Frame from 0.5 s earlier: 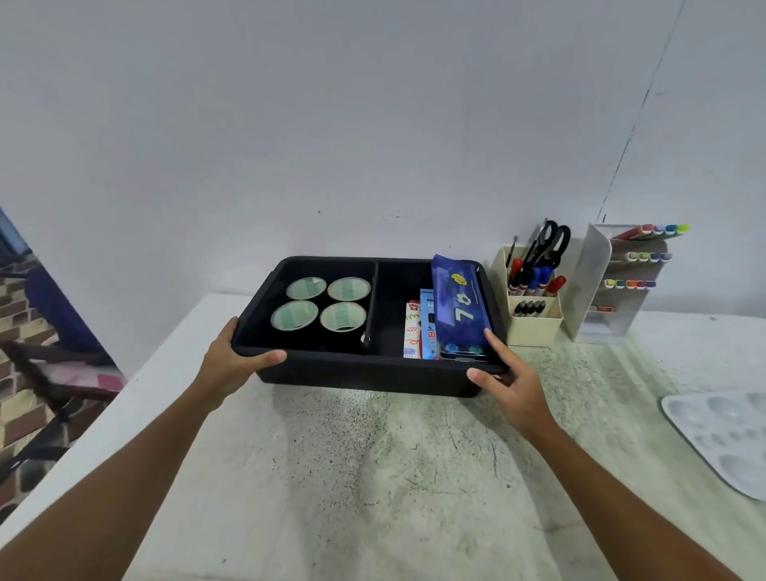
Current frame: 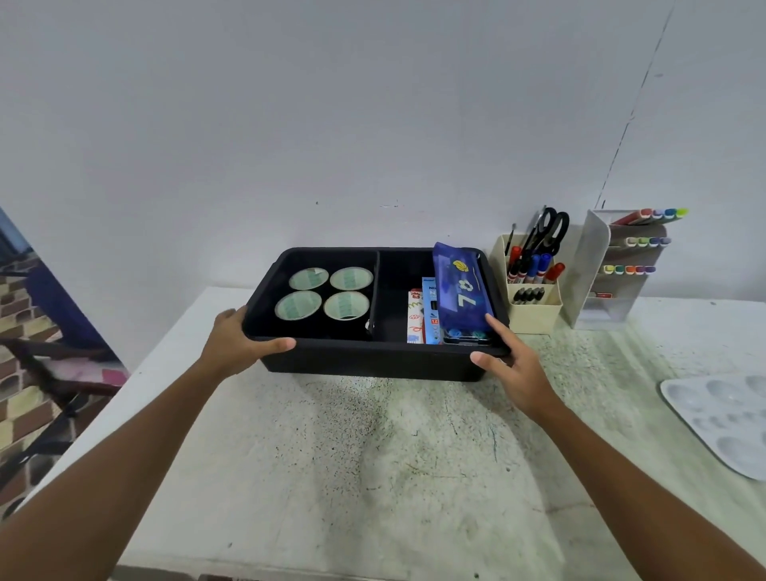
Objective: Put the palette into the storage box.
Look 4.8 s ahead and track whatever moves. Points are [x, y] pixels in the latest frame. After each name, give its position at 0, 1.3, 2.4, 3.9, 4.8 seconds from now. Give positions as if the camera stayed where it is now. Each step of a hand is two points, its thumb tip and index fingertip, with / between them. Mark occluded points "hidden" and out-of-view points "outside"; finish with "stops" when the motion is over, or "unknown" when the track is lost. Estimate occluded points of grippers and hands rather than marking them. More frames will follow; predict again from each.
white plastic paint palette: [724, 419] outside [696, 358] [408, 284] [412, 303]
left hand: [295, 340]/[269, 313] outside/[733, 383] [694, 356]/[632, 303] [402, 328]/[397, 282] [421, 329]/[420, 272]
right hand: [473, 356]/[486, 315] outside [706, 373]/[761, 357] [414, 290]/[427, 242] [427, 275]/[431, 256]

